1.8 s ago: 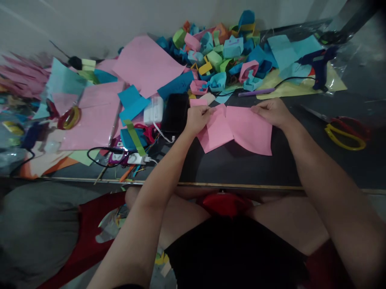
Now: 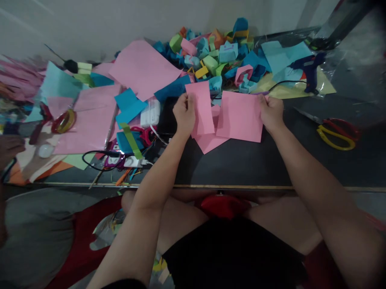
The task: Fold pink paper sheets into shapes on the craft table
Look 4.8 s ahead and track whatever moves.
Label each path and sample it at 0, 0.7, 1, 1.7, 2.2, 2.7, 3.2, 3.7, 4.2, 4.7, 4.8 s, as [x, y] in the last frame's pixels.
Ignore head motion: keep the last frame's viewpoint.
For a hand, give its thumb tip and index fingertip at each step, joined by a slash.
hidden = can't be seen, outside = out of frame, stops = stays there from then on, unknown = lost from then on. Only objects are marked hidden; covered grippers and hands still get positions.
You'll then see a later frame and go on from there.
pink paper sheet: [241, 116] [238, 119] [238, 117] [224, 97] [228, 95] [226, 99] [230, 106] [229, 97] [229, 102] [231, 106] [231, 106]
small pink paper strip: [201, 108] [177, 110] [171, 110] stops
left hand: [191, 91]/[192, 102] [174, 86]/[159, 80] [223, 110]/[218, 103] [206, 96]/[206, 108] [220, 117]/[229, 108] [226, 121]/[229, 119] [225, 120]/[228, 117] [204, 104]/[207, 99] [226, 122]/[230, 120] stops
right hand: [256, 91]/[265, 109] [253, 95]/[262, 108] [255, 90]/[263, 108] [237, 108]/[240, 113] [238, 112]/[235, 108] [235, 119]/[233, 114] [239, 116]/[238, 112] [259, 101]/[260, 94] [247, 110]/[247, 107] [245, 111]/[243, 108] [246, 112]/[244, 108]

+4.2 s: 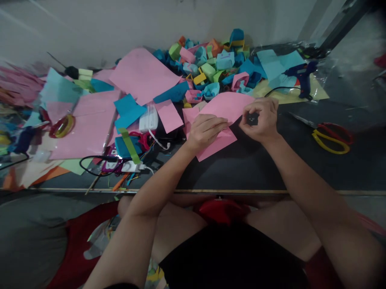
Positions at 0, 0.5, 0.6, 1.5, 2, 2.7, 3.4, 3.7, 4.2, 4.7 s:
pink paper sheet: [226, 108] [228, 112] [228, 112] [225, 112] [223, 108] [211, 86] [219, 103] [233, 118] [231, 115] [230, 119]
left hand: [223, 127]/[227, 125] [225, 129]/[226, 126] [223, 129]/[228, 127] [218, 121]/[220, 118] [210, 113]/[212, 109] [209, 111]/[211, 110] [220, 120]/[225, 117] [231, 131]/[236, 132] [232, 130]/[236, 130] [229, 126]/[231, 127]
right hand: [243, 115]/[243, 112] [242, 116]/[240, 113] [242, 117]/[241, 113] [243, 116]/[244, 114] [250, 114]/[251, 111] [249, 119]/[252, 110] [238, 126]/[244, 118] [227, 131]/[233, 123] [224, 142]/[242, 131] [229, 159]/[243, 132]

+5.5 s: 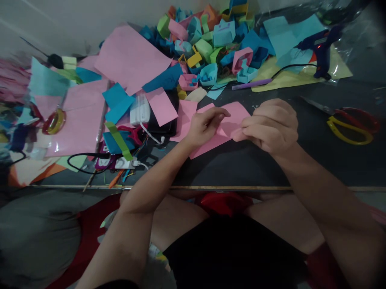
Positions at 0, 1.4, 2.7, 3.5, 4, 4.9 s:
pink paper sheet: [233, 117] [234, 129] [228, 126] [227, 126] [227, 126] [211, 89]
left hand: [223, 115]/[228, 117] [232, 132]/[239, 123] [217, 105]/[220, 106] [221, 107]/[221, 110] [221, 106]/[221, 112] [166, 84]/[178, 89]
right hand: [231, 129]/[240, 134] [227, 132]/[253, 130] [238, 107]/[238, 106] [226, 128]/[233, 108] [279, 94]/[267, 141] [227, 106]/[233, 111]

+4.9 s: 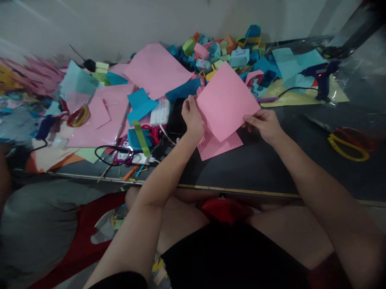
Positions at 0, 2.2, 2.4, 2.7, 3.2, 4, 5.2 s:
pink paper sheet: [227, 101] hidden [262, 119] [248, 145] [251, 109] [237, 109] [233, 143]
pink paper square: [218, 144] [220, 136] [228, 141] [219, 152] [224, 168] stops
left hand: [188, 94]/[196, 98] [221, 135]/[218, 117] [228, 134]/[226, 121] [234, 119]/[236, 110] [231, 112]/[233, 112] [237, 125]/[233, 118] [237, 121]/[231, 125]

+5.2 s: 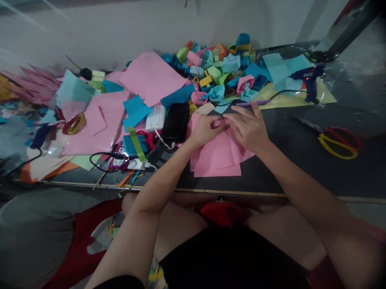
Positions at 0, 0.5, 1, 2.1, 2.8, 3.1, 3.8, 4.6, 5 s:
pink paper sheet: [226, 146] [232, 151] [232, 150] [231, 145] [232, 144] [232, 145] [230, 119] [250, 118] [262, 103]
left hand: [229, 125]/[224, 128] [230, 122]/[225, 127] [230, 124]/[228, 127] [220, 122]/[215, 128] [220, 120]/[217, 126] [221, 122]/[215, 128] [204, 110]/[197, 102] [186, 98]/[186, 103] [191, 94]/[193, 104]
right hand: [229, 124]/[221, 119] [230, 125]/[232, 128] [233, 123]/[231, 127] [235, 123]/[246, 130] [237, 121]/[244, 127] [235, 121]/[246, 127] [262, 103]/[264, 108] [269, 97]/[276, 112] [283, 85]/[269, 104]

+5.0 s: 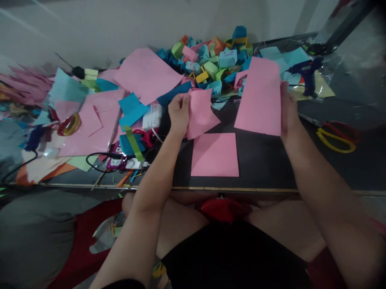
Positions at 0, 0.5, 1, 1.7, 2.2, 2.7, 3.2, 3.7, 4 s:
pink paper sheet: [261, 98] [219, 132] [235, 120] [229, 103] [234, 96] [233, 102] [248, 144] [237, 141] [237, 141]
pink paper square: [215, 155] [215, 155] [215, 155] [215, 155] [215, 155] [217, 156] [228, 128] [221, 117] [226, 111]
pink paper square: [201, 113] [231, 147] [213, 129] [228, 105] [233, 98] [233, 104] [247, 145] [234, 143] [234, 143]
left hand: [188, 90]/[190, 101] [216, 107]/[215, 111] unknown
right hand: [282, 79]/[268, 99] [239, 106]/[232, 111] [254, 95]/[252, 98] [237, 111]/[236, 106] [244, 101]/[243, 108] [242, 105]/[245, 113] [245, 129]/[251, 129] [236, 111]/[238, 115] [243, 102]/[243, 111]

